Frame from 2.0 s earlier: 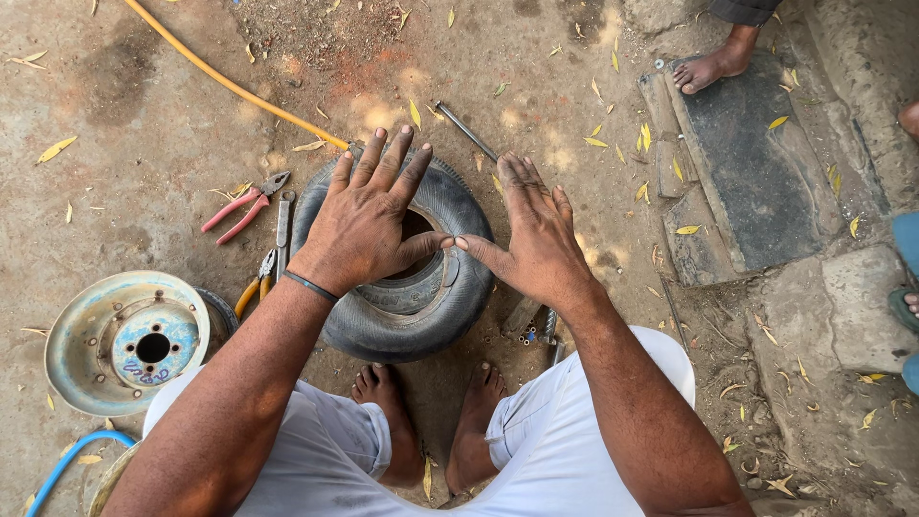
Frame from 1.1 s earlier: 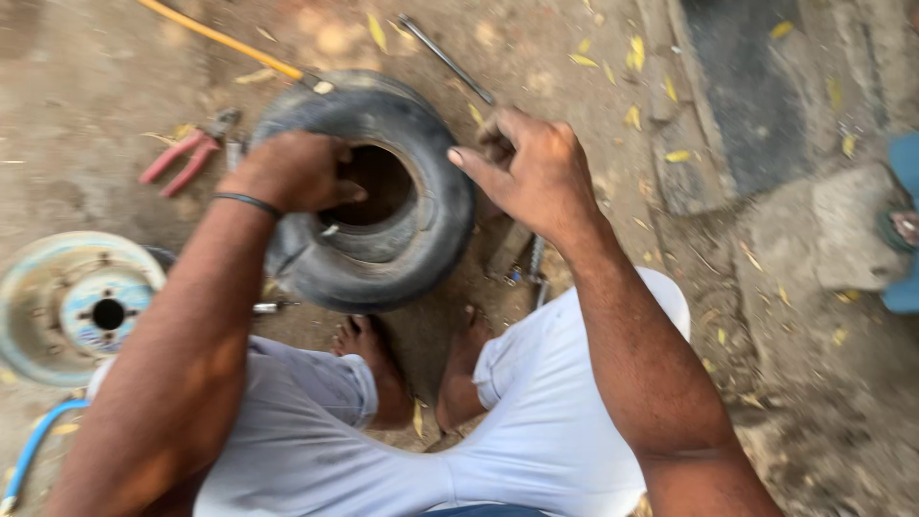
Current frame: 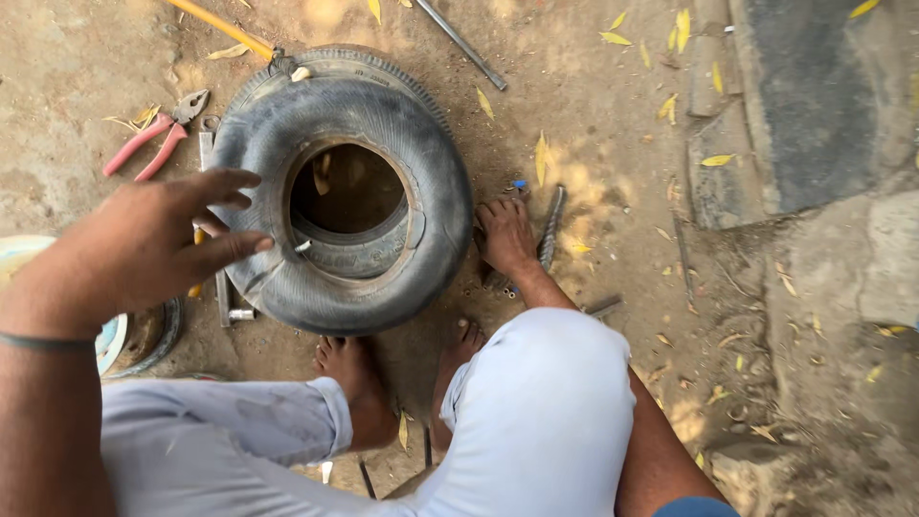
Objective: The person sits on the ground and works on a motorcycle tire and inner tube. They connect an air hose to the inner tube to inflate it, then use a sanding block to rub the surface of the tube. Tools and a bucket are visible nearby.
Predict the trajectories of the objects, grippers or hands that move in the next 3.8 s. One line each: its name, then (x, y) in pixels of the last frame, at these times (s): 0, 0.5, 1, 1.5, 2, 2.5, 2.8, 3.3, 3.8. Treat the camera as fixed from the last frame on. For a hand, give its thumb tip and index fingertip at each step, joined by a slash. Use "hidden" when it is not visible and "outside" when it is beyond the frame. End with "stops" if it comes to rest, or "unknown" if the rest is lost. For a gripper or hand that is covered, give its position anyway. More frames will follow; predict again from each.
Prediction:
red-handled screwdriver: hidden hidden (572, 361) (574, 360) (601, 373) (588, 392) hidden hidden hidden
steel-handled hammer: hidden hidden (539, 349) (539, 349) (562, 371) hidden hidden hidden hidden
left hand: (258, 247)/(247, 187) (275, 246)/(267, 191) (271, 252)/(243, 179) (320, 256)/(286, 181) unknown
right hand: (459, 213)/(456, 182) (473, 213)/(477, 202) (516, 352)/(517, 350) (559, 340)/(584, 331) (589, 353)/(610, 357) (640, 382)/(629, 380) (575, 384)/(567, 385) (684, 249)/(675, 250) (692, 229)/(686, 231)

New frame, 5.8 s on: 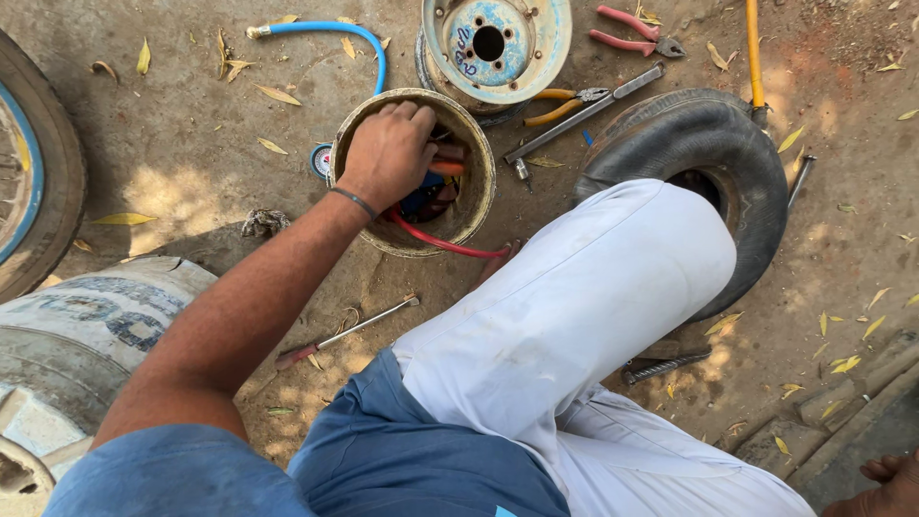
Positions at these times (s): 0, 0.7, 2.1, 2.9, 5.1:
left hand: (437, 146)/(426, 126) (472, 157)/(471, 128) (449, 170)/(456, 160) (467, 126)/(468, 124) unknown

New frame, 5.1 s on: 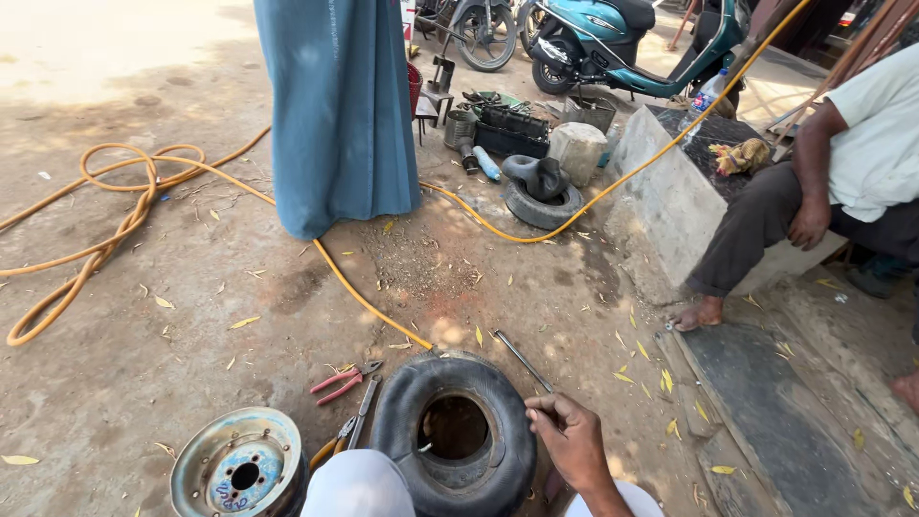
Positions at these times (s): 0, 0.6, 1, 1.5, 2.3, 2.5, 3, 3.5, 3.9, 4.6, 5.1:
black rubber inner tube: (454, 437) (454, 437) (454, 437) (453, 440) (485, 431) (490, 430) (471, 422) stops
right hand: (534, 415)/(530, 406) (509, 383)/(477, 389) (541, 416)/(537, 407) (521, 415)/(518, 406) (520, 408)/(509, 406) (523, 408)/(509, 399) (492, 425)/(486, 423) (499, 420)/(492, 421) (497, 416)/(489, 419) (492, 431)/(488, 423) (511, 424)/(503, 410)

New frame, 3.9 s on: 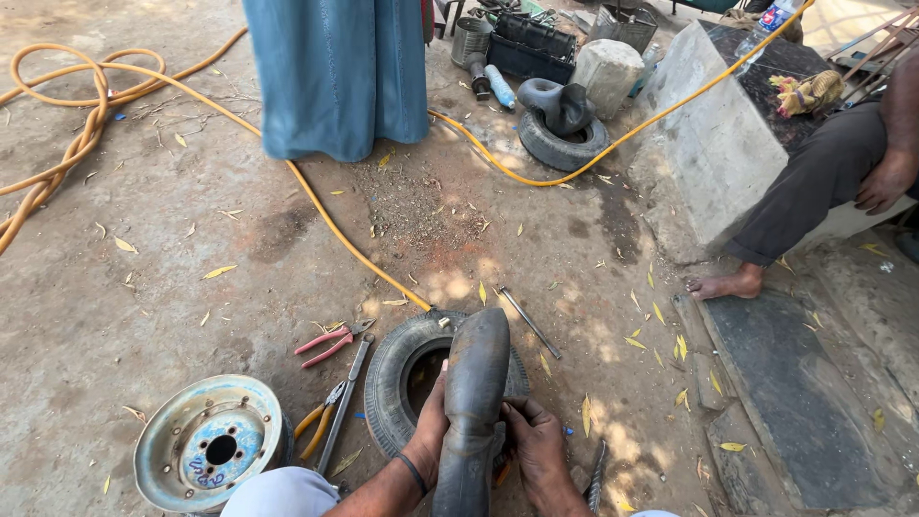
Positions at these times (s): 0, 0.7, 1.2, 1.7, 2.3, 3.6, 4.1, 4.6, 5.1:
right hand: (505, 405)/(495, 405) (498, 416)/(493, 406) (521, 412)/(513, 396) (519, 402)/(515, 392) (516, 401)/(511, 394) (508, 401)/(505, 424) (506, 408)/(500, 422) (508, 406)/(500, 421) (506, 408)/(498, 414)

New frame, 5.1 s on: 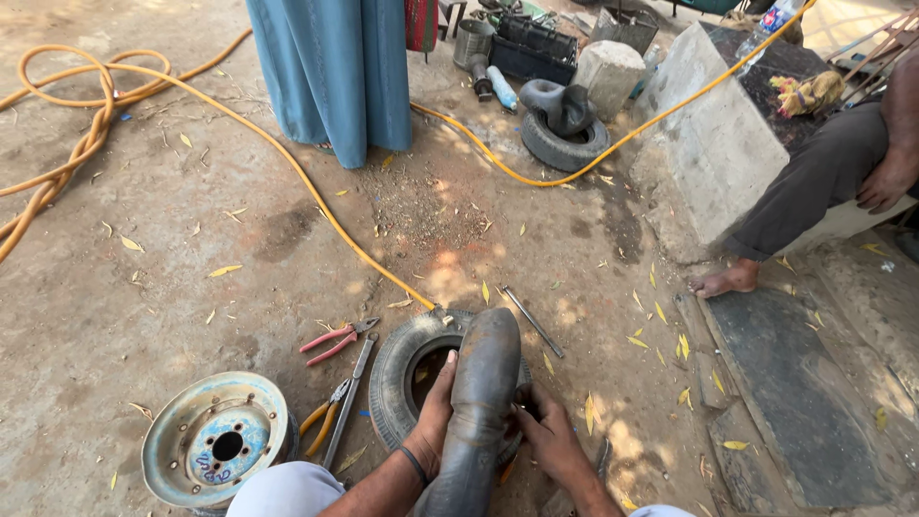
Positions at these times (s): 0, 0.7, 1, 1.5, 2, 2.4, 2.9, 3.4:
black rubber inner tube: (478, 409) (478, 409) (476, 410) (471, 410) (480, 405) (499, 417) (486, 423) (486, 423)
yellow air hose: (299, 169) (299, 169) (299, 169) (299, 169) (299, 169) (299, 169) (299, 169) (408, 256)
left hand: (448, 355)/(498, 381) (447, 359)/(491, 378) (447, 362)/(486, 378) (446, 359)/(486, 380) (451, 357)/(493, 372) (421, 333)/(446, 353) (422, 311)/(424, 294) (455, 305)/(458, 297)
right hand: (513, 404)/(505, 410) (507, 407)/(498, 419) (507, 405)/(502, 419) (504, 401)/(499, 422) (544, 376)/(536, 395) (566, 377)/(558, 388) (678, 416)/(674, 427) (670, 502)/(669, 507)

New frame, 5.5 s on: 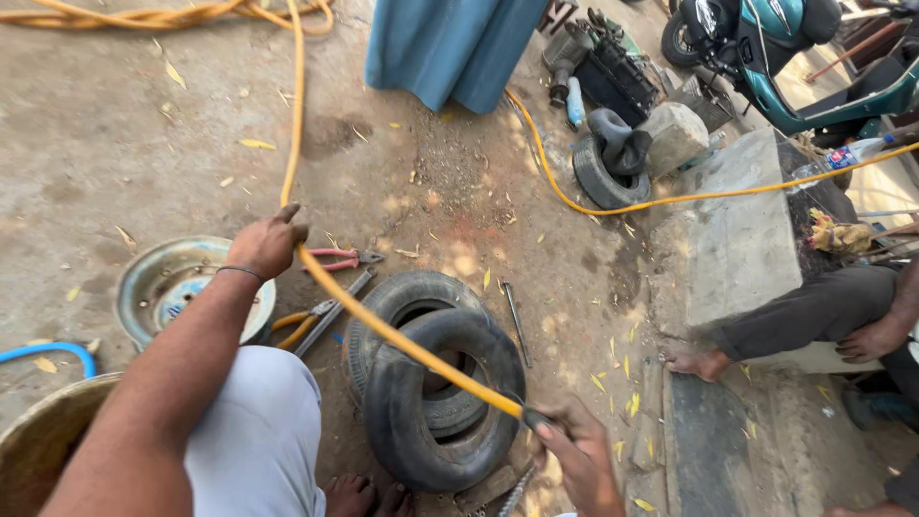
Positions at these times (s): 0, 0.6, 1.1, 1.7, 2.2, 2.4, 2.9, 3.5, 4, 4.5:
black rubber inner tube: (444, 399) (444, 399) (444, 399) (444, 399) (451, 399) (447, 391) (449, 389) (457, 384) (440, 367) (432, 353)
yellow air hose: (304, 256) (363, 210) (297, 203) (327, 380) (283, 246) (299, 184) (292, 194) (295, 179) (303, 187) (299, 197)
left hand: (302, 225)/(316, 219) (358, 95)/(356, 109) unknown
right hand: (543, 425)/(540, 413) (542, 452)/(545, 436) (456, 374)/(461, 364) (594, 374)/(581, 364) (430, 357)/(434, 362) (432, 369)/(430, 372) (430, 368)/(432, 375) (472, 353)/(474, 351) (508, 384)/(497, 372) (536, 389)/(519, 385)

